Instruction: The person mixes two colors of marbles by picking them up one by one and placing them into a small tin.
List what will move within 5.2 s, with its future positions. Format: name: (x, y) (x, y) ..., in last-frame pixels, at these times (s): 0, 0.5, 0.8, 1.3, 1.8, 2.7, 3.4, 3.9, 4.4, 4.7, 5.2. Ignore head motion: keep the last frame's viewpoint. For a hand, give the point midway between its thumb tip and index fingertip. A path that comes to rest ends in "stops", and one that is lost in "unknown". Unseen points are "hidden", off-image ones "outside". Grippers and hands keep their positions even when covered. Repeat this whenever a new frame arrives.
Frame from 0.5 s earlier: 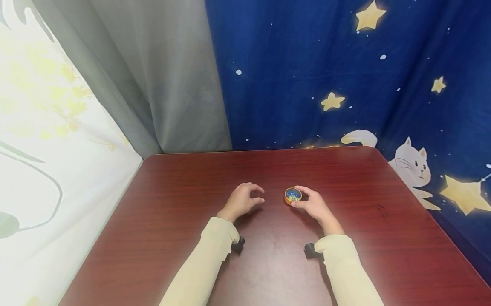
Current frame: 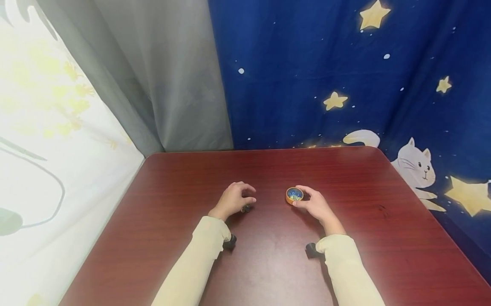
left hand: (251, 196) (242, 197) (234, 201) (233, 205) (234, 206) (233, 206) (234, 206) (234, 205) stops

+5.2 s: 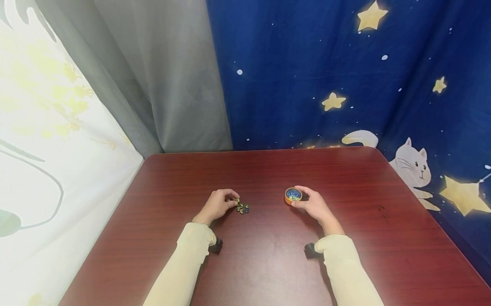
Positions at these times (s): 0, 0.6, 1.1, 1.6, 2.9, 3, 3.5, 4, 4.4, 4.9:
yellow-green glass marble: (238, 201) (240, 198) (251, 196) (261, 196) (279, 197) (281, 197) (284, 197) (286, 199) hidden hidden
left hand: (234, 202) (236, 199) (248, 198) (258, 197) (276, 199) (278, 199) (280, 199) (282, 200) (281, 200) (277, 199)

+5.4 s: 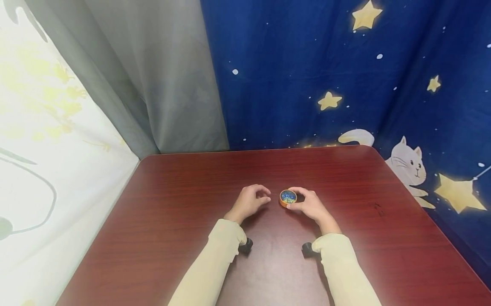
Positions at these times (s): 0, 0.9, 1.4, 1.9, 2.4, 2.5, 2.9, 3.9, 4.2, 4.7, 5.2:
left hand: (266, 198) (252, 199) (243, 201) (235, 204) (232, 207) (231, 208) (231, 210) (230, 211) (230, 210) (232, 207) (238, 204)

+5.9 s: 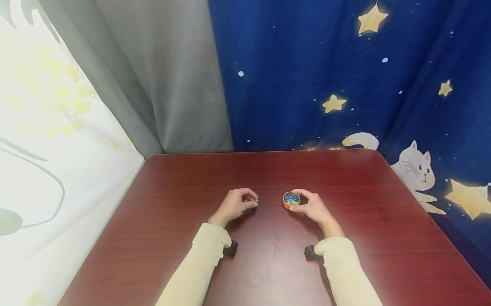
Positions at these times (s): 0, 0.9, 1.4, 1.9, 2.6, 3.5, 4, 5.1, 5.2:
yellow-green glass marble: (256, 201) (271, 200) (281, 200) (287, 200) hidden hidden hidden hidden hidden
left hand: (253, 203) (268, 202) (278, 202) (282, 202) (280, 203) (269, 203) (261, 201) (245, 207) (244, 209)

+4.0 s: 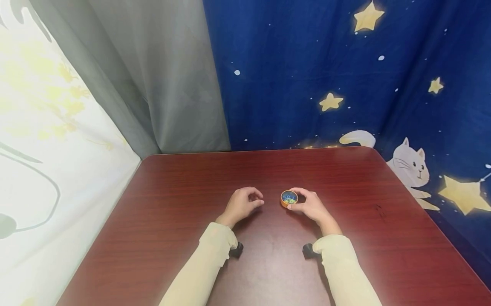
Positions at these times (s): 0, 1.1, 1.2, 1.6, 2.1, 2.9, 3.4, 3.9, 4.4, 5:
left hand: (259, 201) (243, 207) (242, 209) (240, 211) (236, 211) (236, 209) (236, 209) (236, 209) (235, 207) (239, 203)

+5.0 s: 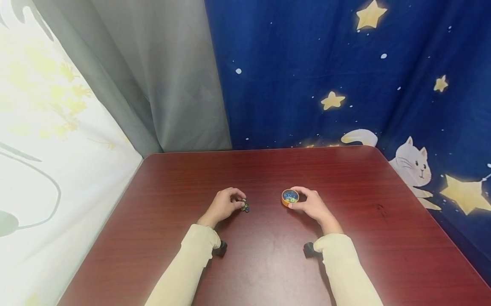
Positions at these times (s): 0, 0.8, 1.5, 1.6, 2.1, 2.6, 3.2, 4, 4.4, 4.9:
yellow-green glass marble: (244, 201) (256, 198) (267, 194) (269, 195) (275, 195) (283, 196) (287, 199) hidden hidden hidden
left hand: (240, 202) (252, 199) (264, 196) (266, 196) (273, 197) (279, 198) (282, 201) (282, 203) (278, 203) (267, 203)

